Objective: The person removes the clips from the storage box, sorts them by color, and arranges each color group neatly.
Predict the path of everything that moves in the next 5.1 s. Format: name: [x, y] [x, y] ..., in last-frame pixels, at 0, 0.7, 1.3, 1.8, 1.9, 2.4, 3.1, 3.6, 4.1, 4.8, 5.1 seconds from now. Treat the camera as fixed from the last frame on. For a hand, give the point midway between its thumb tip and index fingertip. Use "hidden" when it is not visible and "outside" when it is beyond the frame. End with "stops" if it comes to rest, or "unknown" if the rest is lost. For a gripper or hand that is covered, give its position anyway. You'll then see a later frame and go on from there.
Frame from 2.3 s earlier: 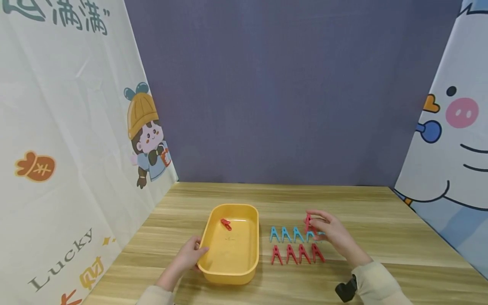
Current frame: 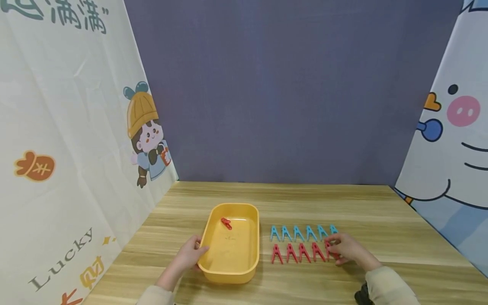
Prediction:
red plastic clip: [226, 223] [226, 223] [226, 223] [226, 223] [226, 223] [226, 223] [226, 223] [226, 225] [222, 227] [223, 212] [226, 209]
right hand: [331, 248] [329, 231] [303, 193] [268, 184] [261, 186] [237, 202] [223, 216] [222, 226] [220, 229] [223, 213] [227, 209]

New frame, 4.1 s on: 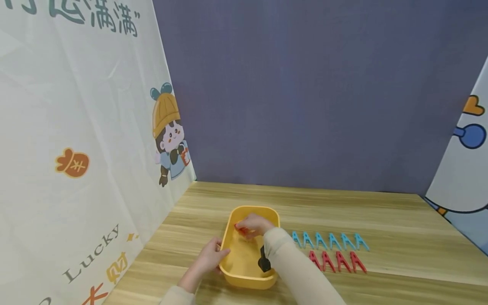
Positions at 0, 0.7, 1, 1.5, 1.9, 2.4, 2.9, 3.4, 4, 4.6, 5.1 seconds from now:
red plastic clip: [242, 230] [244, 214] [247, 212] [257, 210] [268, 212] [280, 214] [297, 216] [313, 218] [333, 222] [354, 232] [365, 239]
right hand: [240, 231] [244, 215] [248, 212] [258, 212] [272, 214] [279, 210] [295, 214] [313, 215] [335, 218] [359, 228] [369, 236]

